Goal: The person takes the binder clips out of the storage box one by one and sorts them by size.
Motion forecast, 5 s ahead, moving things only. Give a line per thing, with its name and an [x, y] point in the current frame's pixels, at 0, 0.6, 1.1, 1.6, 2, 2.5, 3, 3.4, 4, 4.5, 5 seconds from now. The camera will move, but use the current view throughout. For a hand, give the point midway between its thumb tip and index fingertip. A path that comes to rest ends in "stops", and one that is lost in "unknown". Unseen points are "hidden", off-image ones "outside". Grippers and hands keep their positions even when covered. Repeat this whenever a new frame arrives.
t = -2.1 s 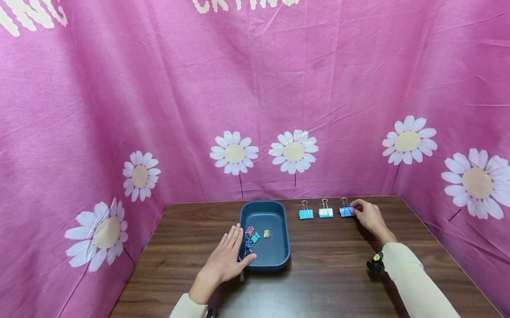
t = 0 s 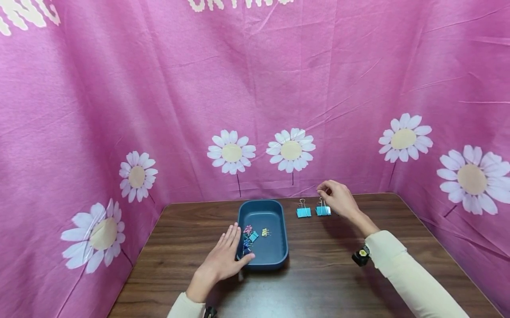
right hand: [325, 192] [291, 198] [266, 208] [252, 218] [250, 223] [251, 231] [253, 235] [253, 234] [255, 238] [255, 231] [257, 228]

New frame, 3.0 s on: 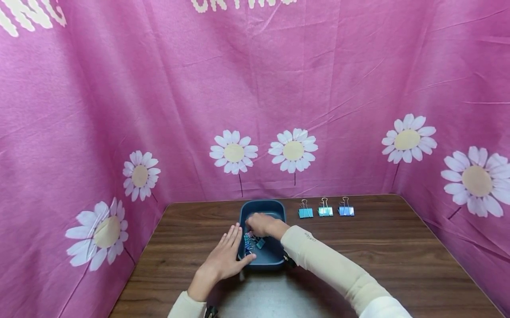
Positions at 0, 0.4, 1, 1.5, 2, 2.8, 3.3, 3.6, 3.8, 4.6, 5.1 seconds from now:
pink binder clip: hidden hidden [254, 233] [256, 231] [256, 228] [256, 221] [262, 215] [267, 212] [271, 211] [289, 211] [299, 212]
right hand: [254, 235] [255, 234] [257, 238] [257, 231] [259, 228] [261, 219] [268, 212] [273, 210] [276, 210] [296, 209] [308, 211]

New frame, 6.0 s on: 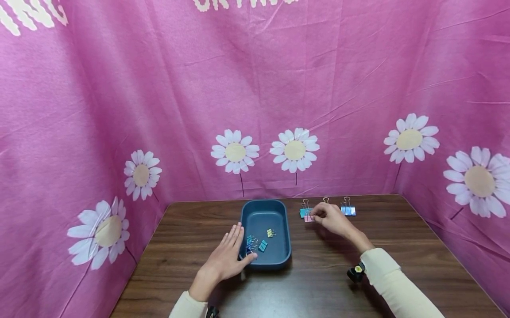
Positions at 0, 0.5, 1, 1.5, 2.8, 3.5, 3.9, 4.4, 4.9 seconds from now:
right hand: [318, 219] [320, 224] [319, 227] [318, 225] [319, 219] [298, 210] [275, 216] [256, 234] [254, 256]

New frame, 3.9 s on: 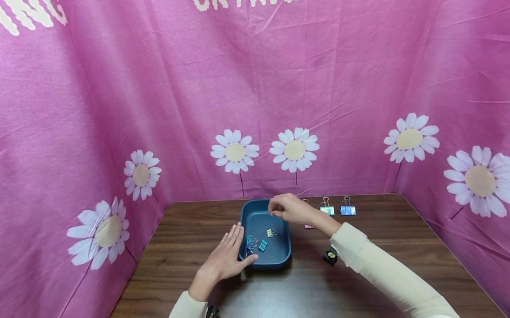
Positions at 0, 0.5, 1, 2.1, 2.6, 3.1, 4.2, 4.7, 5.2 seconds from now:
medium blue binder clip: [249, 251] [249, 251] [252, 251] [254, 244] [250, 239] [258, 232] [276, 217] [288, 213] [301, 211]
right hand: [275, 216] [256, 234] [254, 256] [259, 244] [256, 239] [261, 231] [282, 215] [296, 211] [310, 209]

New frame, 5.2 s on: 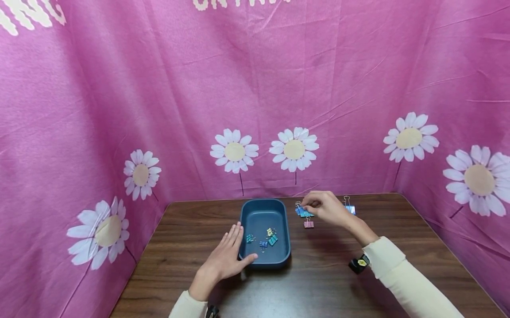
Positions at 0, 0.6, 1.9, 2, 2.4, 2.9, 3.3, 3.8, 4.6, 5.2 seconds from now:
medium blue binder clip: [300, 210] [311, 210] [327, 215] [327, 215] [328, 218] [329, 220] stops
right hand: [309, 209] [321, 209] [339, 215] [339, 215] [340, 217] [339, 221] [339, 222] [339, 222] [325, 209] [291, 212]

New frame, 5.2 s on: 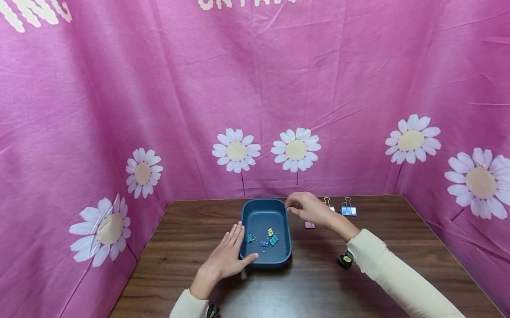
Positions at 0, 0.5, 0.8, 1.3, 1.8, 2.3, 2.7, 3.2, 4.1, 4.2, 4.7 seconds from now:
medium teal binder clip: [273, 240] [273, 240] [273, 240] [274, 243] [273, 243] [270, 241] [269, 239] [273, 229] [292, 217] [295, 216] [307, 215]
right hand: [292, 212] [274, 222] [272, 234] [278, 246] [276, 245] [272, 243] [274, 239] [277, 229] [300, 216] [303, 216] [316, 214]

